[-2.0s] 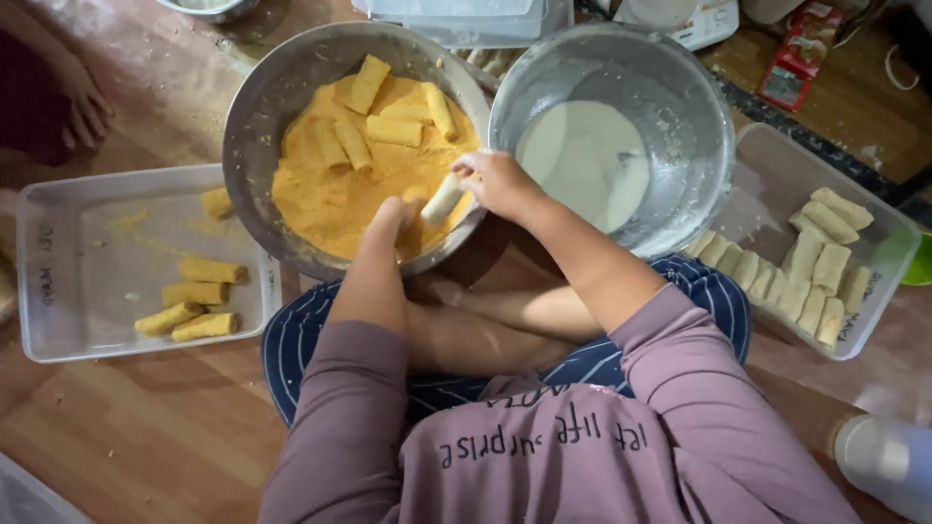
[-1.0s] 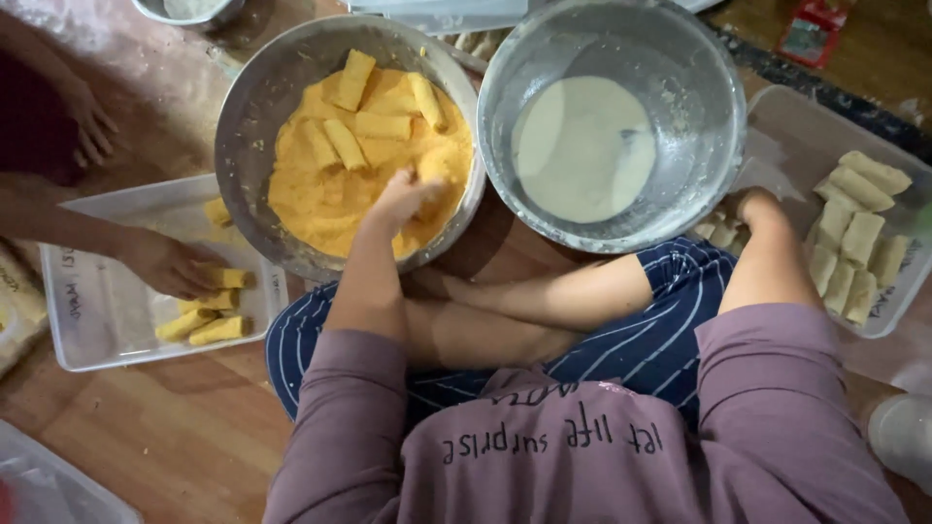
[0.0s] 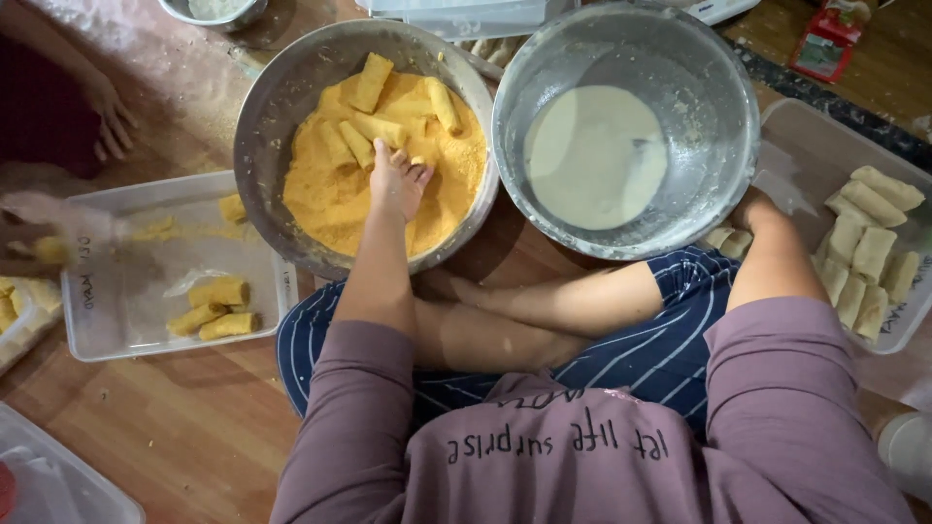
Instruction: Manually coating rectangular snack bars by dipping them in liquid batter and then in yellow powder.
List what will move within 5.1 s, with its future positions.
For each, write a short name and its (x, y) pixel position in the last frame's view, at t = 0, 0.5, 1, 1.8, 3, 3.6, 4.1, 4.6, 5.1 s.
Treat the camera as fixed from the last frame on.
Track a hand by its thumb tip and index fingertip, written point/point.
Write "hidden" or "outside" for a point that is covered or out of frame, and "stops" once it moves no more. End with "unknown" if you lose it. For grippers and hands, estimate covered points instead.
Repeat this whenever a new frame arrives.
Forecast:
snack roll: hidden (802, 168) (604, 161) (566, 143) (422, 191) (428, 155) (419, 111) stops
snack roll: hidden (832, 156) (622, 183) (621, 140) (618, 135) (627, 121) (458, 183) (440, 183) (441, 174)
left hand: (377, 141)/(406, 154) (447, 184)/(428, 166) (400, 198)/(407, 176) (445, 194)/(440, 175) (407, 172)/(386, 187) (432, 172)/(423, 157) (420, 162)/(437, 191) (409, 170)/(397, 190) (438, 177)/(424, 172)
right hand: (722, 202)/(722, 201) (815, 165)/(855, 152) (613, 167)/(613, 144) (557, 137)/(565, 130) (625, 132)/(633, 118) (620, 105)/(626, 97) (469, 160)/(460, 150) (794, 132)/(795, 127) (745, 222)/(757, 245)

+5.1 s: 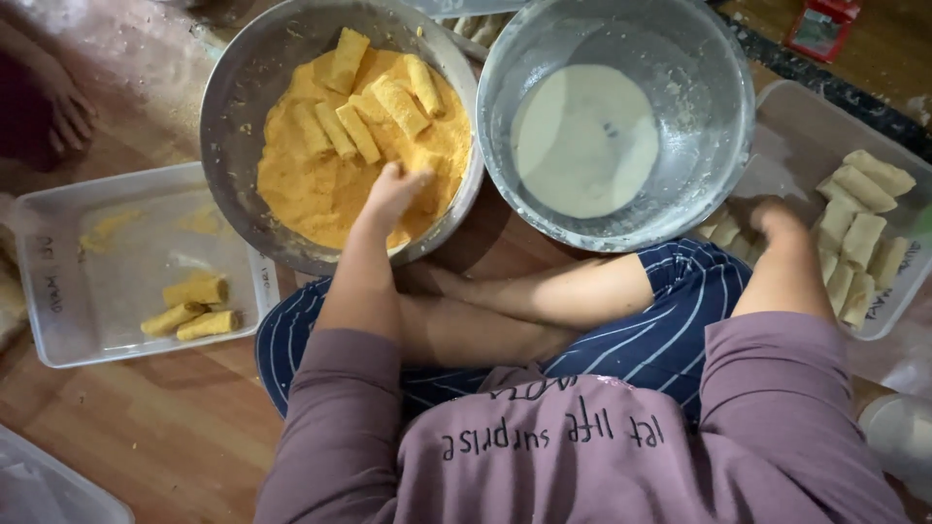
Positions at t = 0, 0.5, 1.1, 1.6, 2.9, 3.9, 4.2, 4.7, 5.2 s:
snack roll: (422, 167) (419, 190) (378, 179) (403, 174) (416, 173) (252, 156) stops
snack roll: hidden hidden hidden hidden hidden hidden (577, 137) (575, 145) (535, 151)
snack roll: hidden hidden hidden hidden hidden (643, 120) (581, 119) (575, 128) hidden
snack roll: hidden hidden (868, 169) (868, 169) (884, 177) (647, 99) (592, 105) (585, 113) (575, 125)
snack roll: hidden hidden (888, 150) (888, 150) (899, 157) (651, 81) (626, 88) (583, 100) (583, 100)
left hand: (419, 170)/(405, 165) (427, 193)/(429, 204) (337, 171)/(347, 179) (408, 181)/(388, 189) (427, 175)/(413, 192) (341, 150)/(321, 130) (365, 173)/(347, 161) (387, 175)/(367, 159) (395, 184)/(378, 170)
right hand: (731, 207)/(743, 229) (712, 209)/(730, 216) (720, 216)/(721, 198) (892, 180)/(917, 184) (876, 175)/(924, 166) (676, 71)/(658, 77) (598, 101)/(614, 102) (580, 142)/(587, 122) (540, 138)/(539, 136)

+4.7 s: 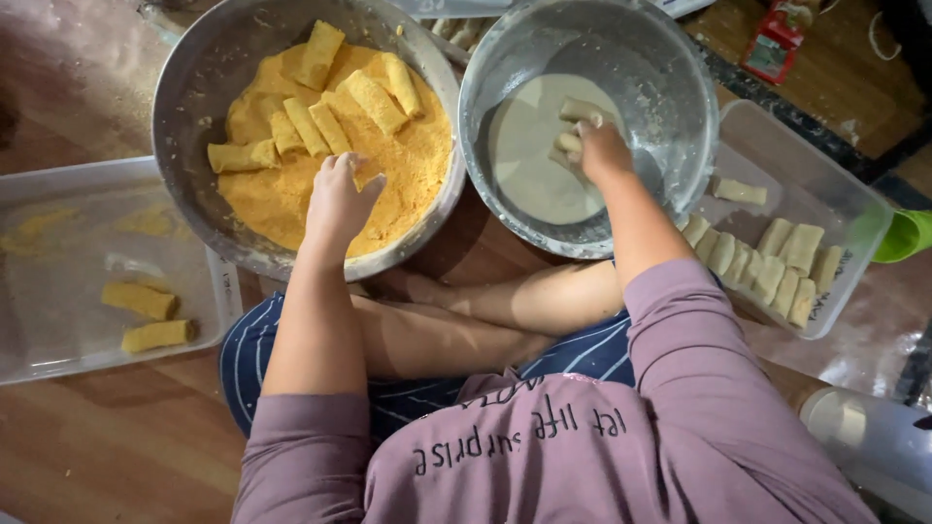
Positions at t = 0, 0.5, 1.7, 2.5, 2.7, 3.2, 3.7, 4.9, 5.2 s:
snack roll: (565, 159) (528, 163) (415, 195) (409, 173) (410, 187) (320, 97) stops
snack roll: (569, 143) hidden (578, 167) (555, 157) (555, 160) (556, 101) (408, 182) (400, 156) (383, 71)
snack roll: (594, 132) (596, 146) (596, 146) (596, 146) (596, 146) (596, 146) (596, 146) (569, 144) (585, 113)
left hand: (385, 183)/(362, 166) (392, 193)/(373, 177) (402, 166)/(393, 189) (405, 181)/(390, 171) (410, 211)/(399, 187) (386, 202)/(355, 194) (418, 202)/(399, 193) (409, 179)/(392, 153) (419, 190)/(401, 162)
right hand: (573, 157)/(579, 138) (536, 152)/(533, 149) (448, 152)/(439, 151) (559, 171)/(568, 146) (563, 143)/(565, 142) (538, 133)/(562, 77) (520, 99)/(511, 94) (570, 143)/(572, 140) (566, 119)/(590, 86)

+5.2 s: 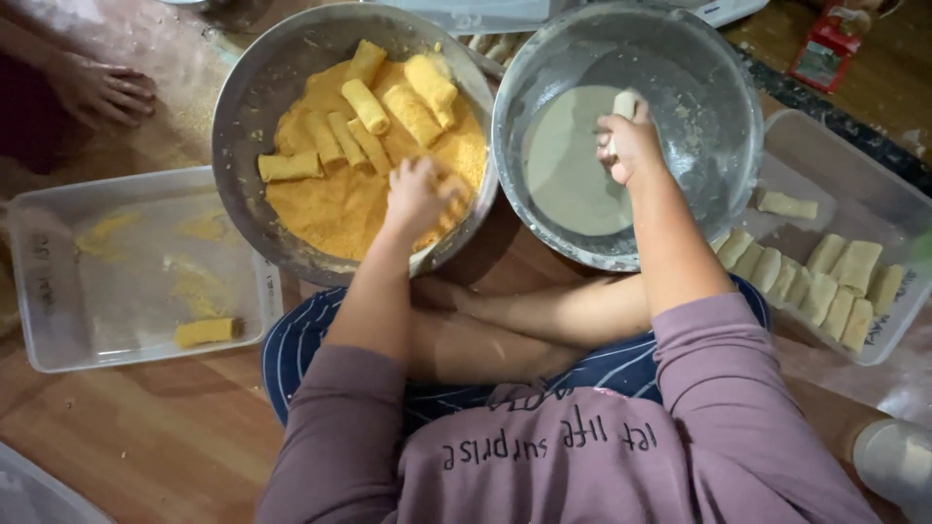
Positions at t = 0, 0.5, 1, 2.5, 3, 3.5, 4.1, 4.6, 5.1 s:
snack roll: (623, 116) (458, 187) (449, 189) (343, 208) stops
snack roll: (631, 125) (631, 125) (625, 122) (477, 175) (454, 187) (445, 191) (455, 177) (448, 188) (294, 160)
snack roll: (788, 205) (788, 205) (788, 205) (788, 205) (788, 205) (782, 200) (836, 194) (615, 155) (580, 158)
left hand: (456, 190)/(439, 163) (437, 169)/(446, 188) (427, 170)/(407, 179) (424, 218)/(421, 217) (455, 200)/(442, 192) (428, 168)/(424, 175) (458, 199)/(439, 200) (449, 203)/(435, 190) (279, 144)/(302, 135)
right hand: (604, 122)/(629, 90) (489, 141)/(478, 138) (643, 130)/(648, 107) (477, 172)/(471, 158) (589, 96)/(582, 93) (787, 212)/(801, 194) (839, 197)/(843, 196) (621, 151)/(627, 148) (585, 144)/(584, 137)

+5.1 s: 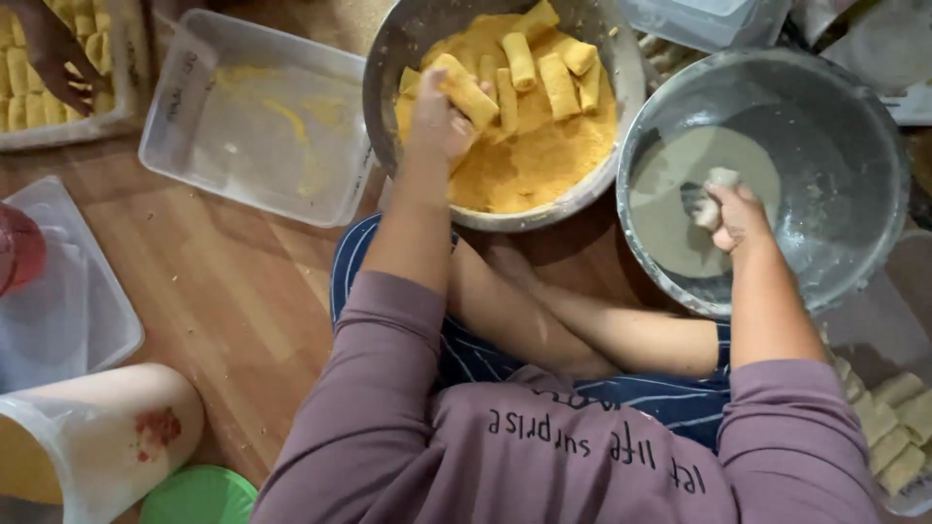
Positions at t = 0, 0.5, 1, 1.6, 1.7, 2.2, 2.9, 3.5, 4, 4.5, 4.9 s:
snack roll: (411, 83) (411, 83) (411, 83) (411, 83) (411, 83) (411, 83) (411, 83) (411, 83) (411, 83) (400, 71) (390, 58)
snack roll: (462, 157) (462, 157) (462, 157) (462, 157) (462, 157) (462, 157) (462, 157) (381, 153) (307, 149) (289, 163) (289, 163)
snack roll: (463, 90) (325, 109) (331, 148) (331, 148) (331, 148) (331, 148) (331, 148) (331, 148) hidden hidden hidden
snack roll: (717, 196) (789, 202) (752, 133) (573, 175) (558, 158) (582, 159) (557, 128) (497, 143) (289, 108) (327, 140) (327, 140)
snack roll: hidden hidden hidden hidden hidden hidden (856, 328) (871, 226) (740, 206) (756, 189) (757, 192)
left hand: (442, 72)/(461, 72) (276, 106)/(297, 96) (326, 88)/(318, 83) (567, 186)/(546, 179) (552, 176)/(532, 163) (564, 160)/(551, 154) (545, 139)/(541, 132) (494, 147)/(476, 143) (303, 110)/(284, 119) (418, 98)/(418, 67) (394, 83)/(386, 70)
right hand: (716, 187)/(716, 180) (783, 175)/(776, 182) (721, 157)/(738, 126) (856, 170)/(865, 156) outside (806, 323)/(822, 346) (893, 336)/(879, 327) (868, 224)/(875, 220) (723, 217)/(739, 206) (768, 169)/(756, 169) (824, 172)/(754, 164)

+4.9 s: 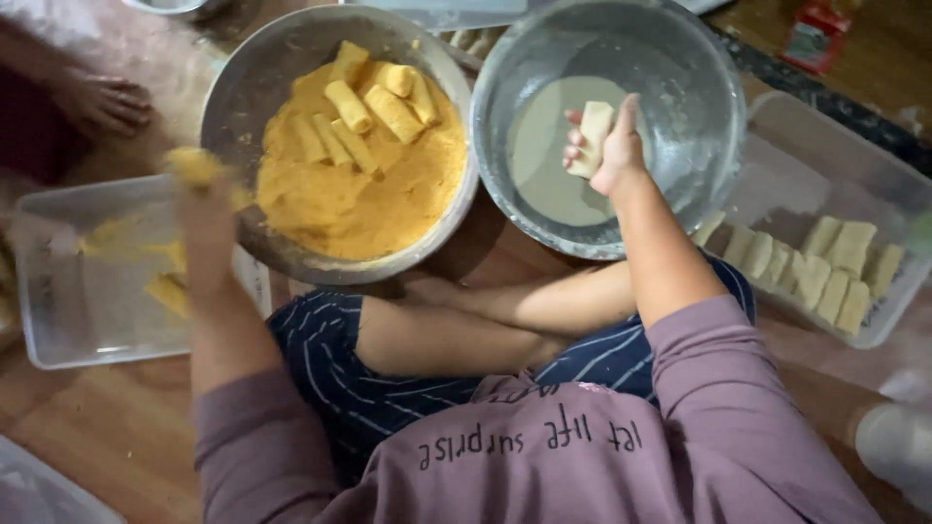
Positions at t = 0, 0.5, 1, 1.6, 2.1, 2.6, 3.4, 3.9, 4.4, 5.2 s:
snack roll: (197, 167) (190, 243) stops
snack roll: (591, 138) (558, 108) (424, 189) (406, 192) (382, 165) (124, 236) (158, 290) (158, 290) hidden hidden
snack roll: (309, 140) (309, 140) (309, 140) (309, 140) (309, 140) (309, 140) (313, 142) (307, 156) (140, 296) (158, 284)
snack roll: (331, 141) (331, 141) (331, 141) (331, 141) (331, 141) (331, 141) (331, 141) (325, 187) (167, 254) (140, 254)
snack roll: hidden hidden hidden hidden hidden hidden hidden hidden (307, 146) (325, 122)
left hand: (223, 182)/(211, 174) (250, 187)/(243, 181) (417, 173)/(392, 183) (389, 174)/(373, 185) (394, 183)/(380, 173) (152, 218)/(157, 233) (325, 135)/(308, 136) (290, 145)/(285, 140) (134, 258)/(154, 271) (338, 130)/(324, 136)
right hand: (632, 99)/(576, 114) (550, 115)/(553, 87) (484, 126)/(473, 125) (590, 158)/(591, 152) (587, 166)/(586, 157) (586, 166)/(587, 155) (585, 177)/(584, 165) (587, 175)/(584, 163) (588, 175)/(586, 164) (585, 183)/(584, 170)

